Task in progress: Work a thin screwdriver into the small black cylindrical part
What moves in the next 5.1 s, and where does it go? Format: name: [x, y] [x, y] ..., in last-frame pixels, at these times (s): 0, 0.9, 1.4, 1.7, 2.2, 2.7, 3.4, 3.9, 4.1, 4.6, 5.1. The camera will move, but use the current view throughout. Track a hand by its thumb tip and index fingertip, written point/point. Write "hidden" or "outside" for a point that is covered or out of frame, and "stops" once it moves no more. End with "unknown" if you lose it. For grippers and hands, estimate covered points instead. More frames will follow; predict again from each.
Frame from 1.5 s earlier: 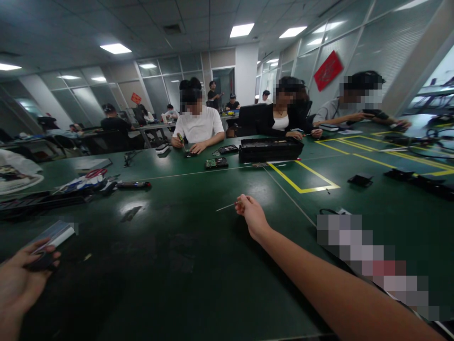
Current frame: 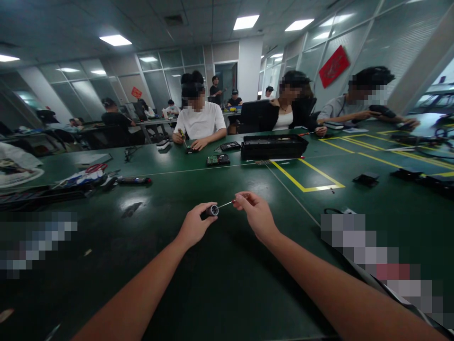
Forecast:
right hand: [236, 196]/[234, 198] [238, 192]/[241, 207] [238, 191]/[245, 210] [236, 193]/[247, 213] [238, 197]/[233, 200] [236, 199]/[233, 192] [234, 201]/[232, 199] [233, 203]/[230, 201] [234, 201]/[230, 203] [249, 189]/[247, 197] [243, 191]/[241, 196]

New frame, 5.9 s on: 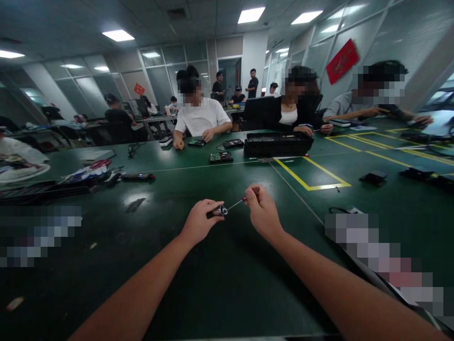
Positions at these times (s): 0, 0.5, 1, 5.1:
black cylindrical part with silver rim: [219, 211] [207, 198] [227, 215] [13, 266]
left hand: [221, 217]/[224, 202] [210, 201]/[210, 191] [233, 218]/[234, 214] [16, 258]/[20, 251]
right hand: [247, 189]/[245, 195] [254, 185]/[249, 190] [256, 184]/[251, 189] [247, 189]/[244, 195]

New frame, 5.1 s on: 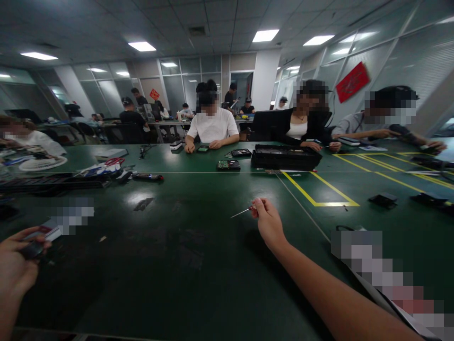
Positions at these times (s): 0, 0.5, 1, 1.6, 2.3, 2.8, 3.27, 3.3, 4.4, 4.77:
thin red-handled screwdriver: [245, 211] [245, 211] [245, 209] [247, 201] [245, 207] [245, 208] [245, 207] [245, 207] [242, 211] [242, 210]
black cylindrical part with silver rim: [33, 249] hidden hidden [223, 209] [223, 214] stops
right hand: [256, 198]/[251, 204] [255, 199]/[251, 205] [251, 199]/[248, 202] [253, 199]/[250, 199] [253, 200]/[249, 202] [252, 199]/[249, 202] [253, 199]/[250, 202] [253, 199]/[250, 203] [250, 203]/[244, 203] [248, 204]/[245, 202]

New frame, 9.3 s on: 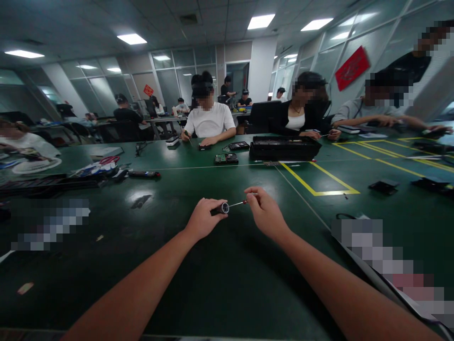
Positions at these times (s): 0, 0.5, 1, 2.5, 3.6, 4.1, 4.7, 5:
right hand: [248, 194]/[243, 195] [250, 194]/[243, 191] [248, 193]/[245, 195] [256, 187]/[255, 195] [251, 188]/[247, 197] [251, 188]/[248, 195] [251, 192]/[246, 195] [250, 192]/[245, 197]

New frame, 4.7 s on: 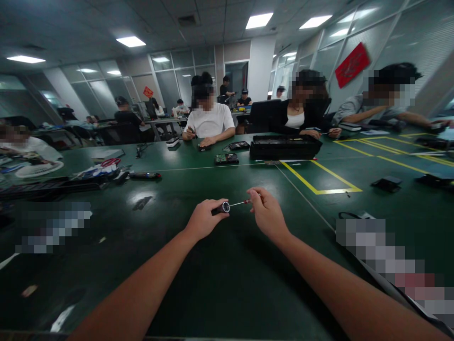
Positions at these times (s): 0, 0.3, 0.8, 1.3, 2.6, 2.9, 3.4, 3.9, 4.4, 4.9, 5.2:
right hand: [252, 192]/[247, 195] [251, 192]/[246, 197] [250, 193]/[249, 194] [260, 187]/[256, 194] [253, 191]/[249, 194] [250, 191]/[246, 196] [261, 187]/[258, 193] [253, 188]/[251, 194] [252, 190]/[248, 199] [252, 191]/[248, 197] [252, 190]/[251, 193]

